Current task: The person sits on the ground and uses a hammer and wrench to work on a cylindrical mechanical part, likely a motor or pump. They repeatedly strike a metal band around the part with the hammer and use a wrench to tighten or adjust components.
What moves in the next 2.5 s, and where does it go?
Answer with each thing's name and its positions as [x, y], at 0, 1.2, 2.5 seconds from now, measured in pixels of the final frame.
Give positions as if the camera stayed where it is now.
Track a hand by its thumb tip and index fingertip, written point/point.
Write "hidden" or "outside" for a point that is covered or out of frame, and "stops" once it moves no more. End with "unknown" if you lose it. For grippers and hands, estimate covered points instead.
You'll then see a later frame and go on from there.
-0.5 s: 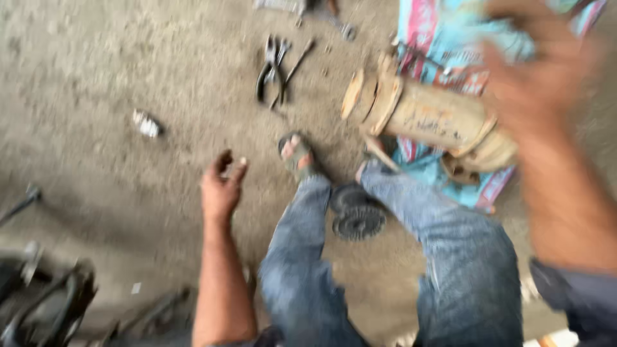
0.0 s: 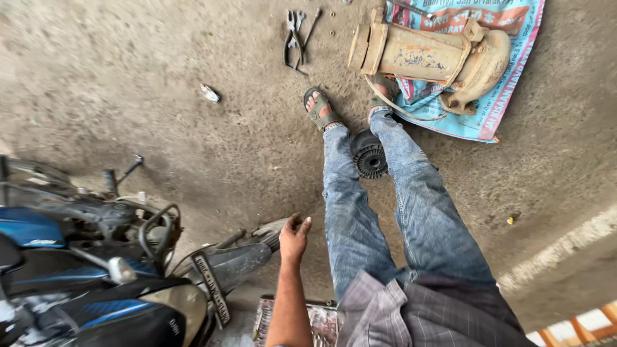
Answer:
left hand: [309, 220]/[298, 216] [406, 176]/[380, 160] outside
right hand: [544, 50]/[597, 5] [550, 257]/[530, 248] outside

